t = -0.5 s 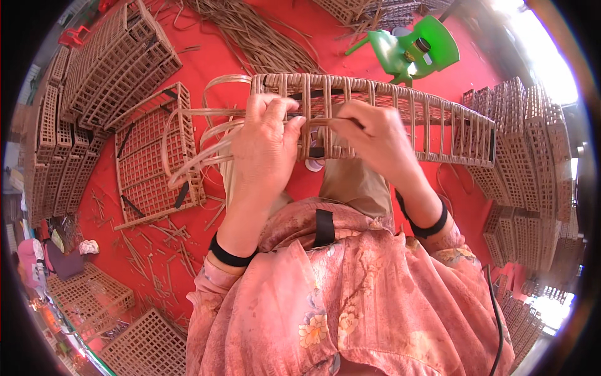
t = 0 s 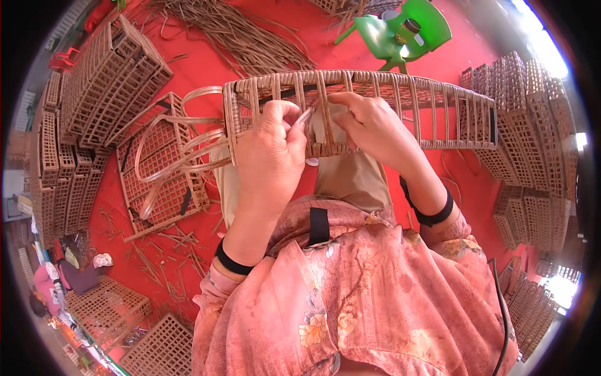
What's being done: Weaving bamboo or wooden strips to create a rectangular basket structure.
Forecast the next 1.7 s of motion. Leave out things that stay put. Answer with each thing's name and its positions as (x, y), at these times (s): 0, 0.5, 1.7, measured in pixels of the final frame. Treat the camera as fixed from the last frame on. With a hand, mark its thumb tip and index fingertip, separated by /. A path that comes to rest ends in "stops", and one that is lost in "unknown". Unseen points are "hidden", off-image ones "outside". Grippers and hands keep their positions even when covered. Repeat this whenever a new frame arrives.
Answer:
long woven basket frame: (352, 111) (363, 110) (401, 117)
flat brown weaving strip: (304, 116) (358, 122) (415, 102)
left hand: (299, 126)/(292, 111) (343, 117)/(340, 101) (406, 110)/(399, 100)
right hand: (342, 114)/(336, 102) (381, 119)/(383, 124) (438, 105)/(431, 106)

